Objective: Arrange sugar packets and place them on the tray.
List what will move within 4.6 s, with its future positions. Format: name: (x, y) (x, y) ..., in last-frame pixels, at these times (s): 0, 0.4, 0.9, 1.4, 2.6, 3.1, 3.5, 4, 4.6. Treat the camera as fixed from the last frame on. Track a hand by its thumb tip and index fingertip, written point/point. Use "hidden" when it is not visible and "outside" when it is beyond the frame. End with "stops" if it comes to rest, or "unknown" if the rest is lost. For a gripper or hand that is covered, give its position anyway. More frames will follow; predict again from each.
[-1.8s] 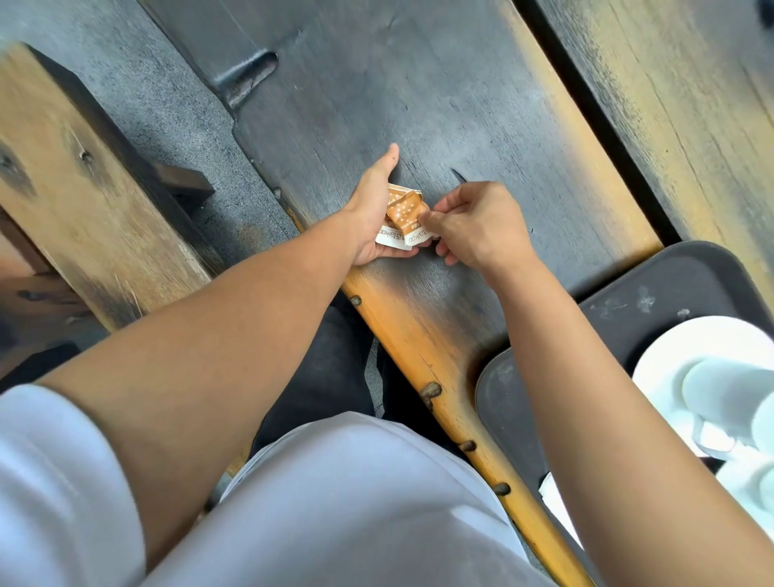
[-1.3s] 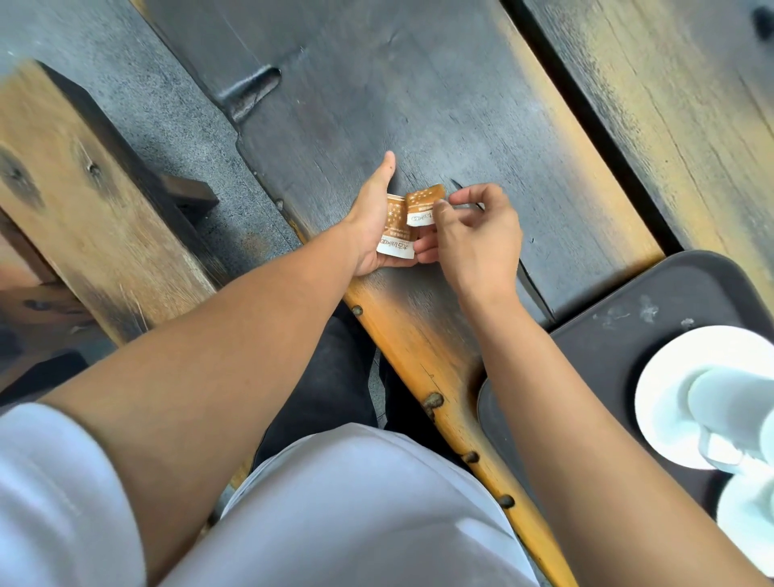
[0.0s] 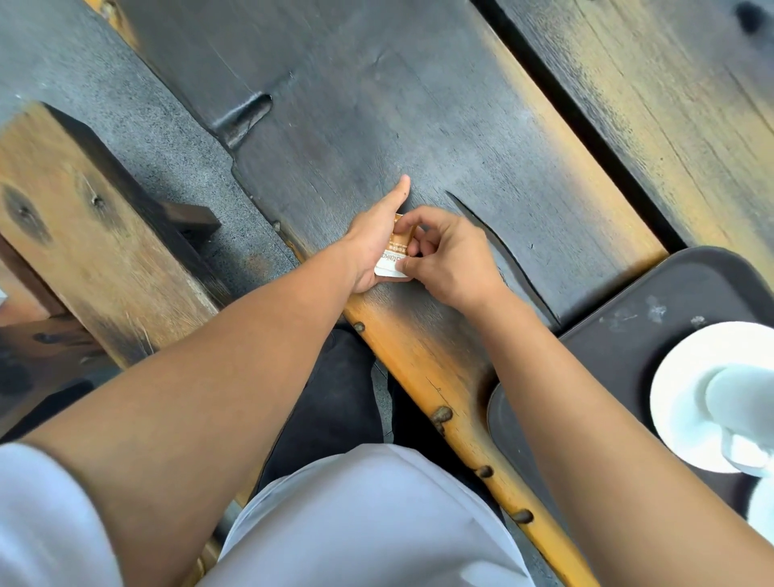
stack of brown and white sugar packets: (394, 252) (399, 249) (455, 312) (585, 474) (664, 468) (648, 389) (669, 329) (656, 319) (649, 324)
left hand: (416, 181)/(418, 232) (424, 189)/(423, 242) (533, 293)/(506, 330) (684, 512)/(641, 518) (685, 466)/(671, 462) (654, 374)/(666, 386) (656, 307)/(661, 315) (644, 298)/(642, 294) (619, 385)/(602, 375)
right hand: (403, 266)/(396, 239) (401, 275)/(411, 235) (474, 320)/(469, 317) (598, 475)/(579, 464) (708, 491)/(669, 483) (689, 409)/(655, 410) (703, 348)/(687, 358) (691, 360)/(658, 351) (669, 471)/(636, 460)

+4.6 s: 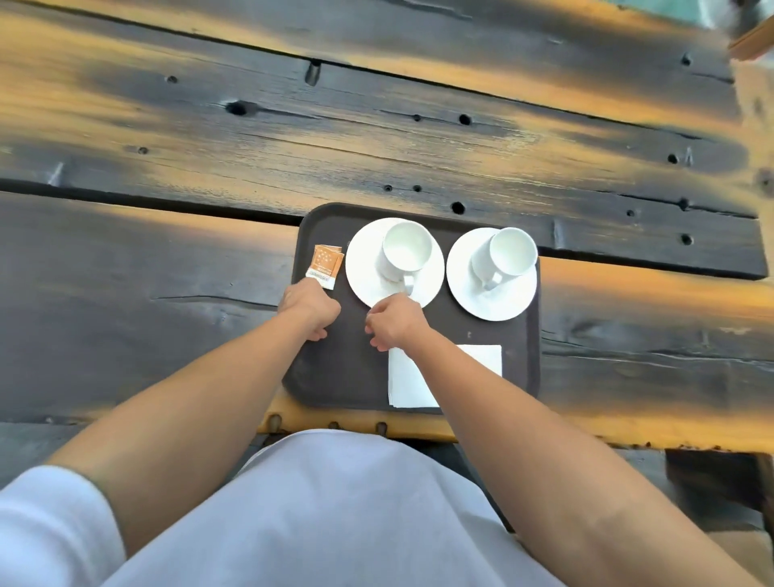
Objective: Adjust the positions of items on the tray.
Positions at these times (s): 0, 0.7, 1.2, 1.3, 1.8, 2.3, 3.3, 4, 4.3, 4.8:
left hand: (326, 310)/(322, 312) (451, 390)/(452, 391) (475, 358)/(472, 362) (481, 347)/(478, 351) (451, 315)/(454, 322) (447, 308)/(449, 315) (412, 315)/(411, 303) (414, 302)/(412, 298) (414, 296)/(415, 302) (471, 283)/(470, 288)
right hand: (379, 326)/(370, 336) (532, 374)/(517, 380) (524, 344)/(516, 353) (523, 330)/(514, 341) (510, 307)/(500, 321) (511, 308)/(498, 318) (510, 308)/(495, 321) (507, 303)/(497, 312) (508, 299)/(497, 314) (527, 289)/(528, 298)

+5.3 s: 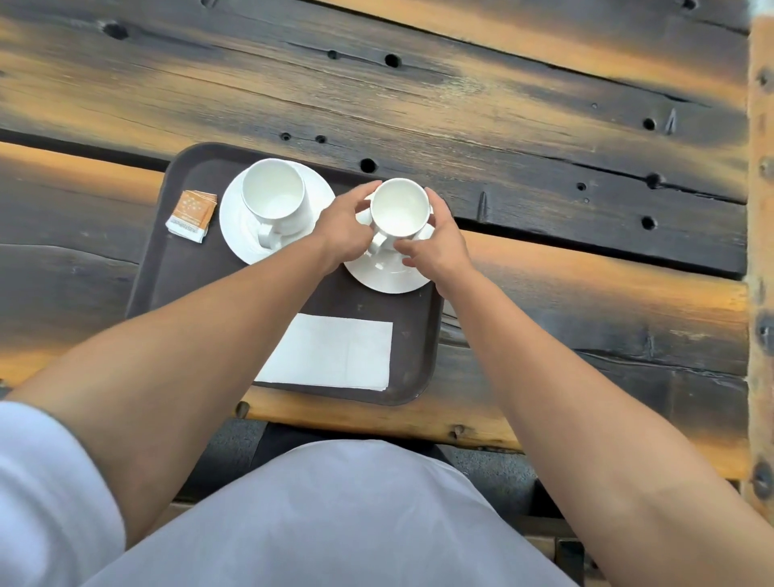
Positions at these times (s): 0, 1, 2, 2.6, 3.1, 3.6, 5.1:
white cup: (276, 197) (276, 197) (276, 197) (258, 195) (268, 196) stops
left hand: (373, 236)/(388, 186) (393, 251)/(378, 200) (232, 202)/(237, 155) (246, 223)/(256, 165) (258, 226)/(268, 168) (225, 223)/(229, 191) (263, 340)/(253, 343)
right hand: (394, 248)/(420, 190) (386, 257)/(407, 201) (302, 219)/(316, 179) (256, 226)/(272, 173) (257, 230)/(281, 174) (306, 261)/(319, 233) (376, 365)/(376, 368)

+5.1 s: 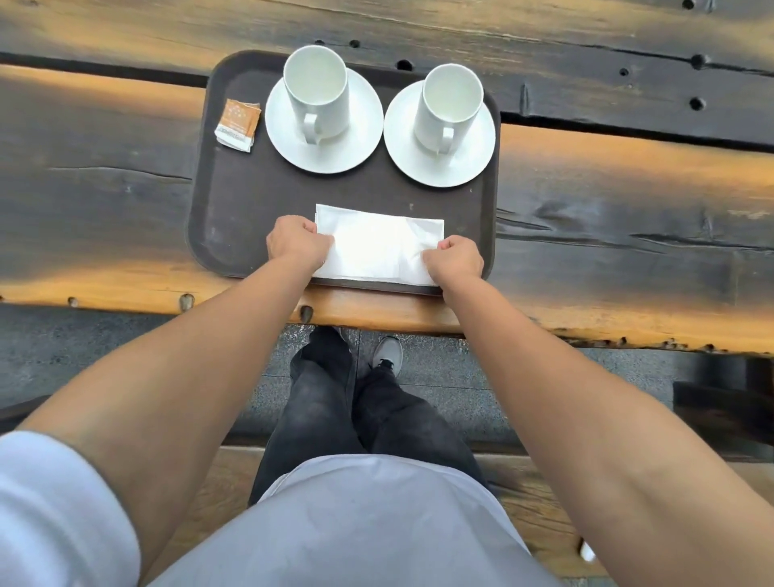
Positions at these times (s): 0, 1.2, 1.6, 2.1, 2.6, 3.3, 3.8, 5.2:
white folded paper napkin: (377, 247) (377, 248) (377, 238) (374, 228) (366, 222) (366, 219) (364, 221) (359, 222)
left hand: (322, 241)/(315, 236) (346, 242)/(328, 241) (350, 227)/(326, 231) (327, 224)/(327, 206) (313, 210)/(311, 193) (330, 198)/(319, 175) (320, 198)/(310, 177) (345, 235)/(318, 188)
right hand: (434, 259)/(437, 257) (428, 258)/(427, 254) (412, 240)/(429, 235) (418, 237)/(423, 223) (422, 226)/(423, 217) (419, 213)/(422, 194) (415, 224)/(426, 198) (384, 242)/(406, 202)

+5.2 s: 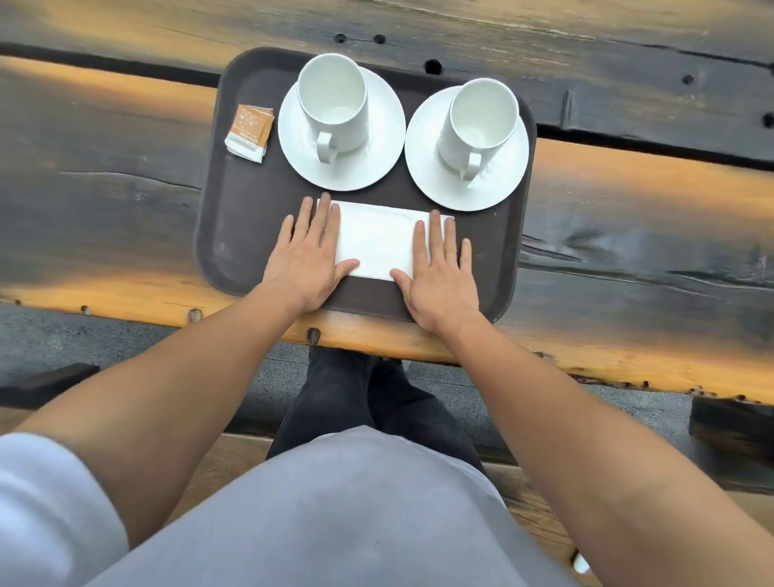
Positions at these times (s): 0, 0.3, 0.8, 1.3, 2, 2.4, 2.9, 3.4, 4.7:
stack of brown and white sugar packets: (249, 133) (249, 133) (245, 129) (244, 120) (242, 123) (237, 115) (242, 115) (244, 118) (247, 124)
left hand: (356, 258)/(331, 205) (335, 266)/(301, 200) (217, 133)/(218, 130) (238, 131)/(234, 131) (235, 152)/(251, 147) (213, 123)/(215, 118) (251, 129)/(235, 128) (228, 130)/(231, 130) (232, 85)/(257, 85)
right hand: (396, 267)/(424, 224) (406, 252)/(435, 234) (251, 166)/(265, 164) (236, 125)/(237, 130) (251, 111)/(248, 120) (265, 78)/(269, 86) (252, 101)/(238, 111) (248, 110)/(239, 114) (236, 131)/(245, 166)

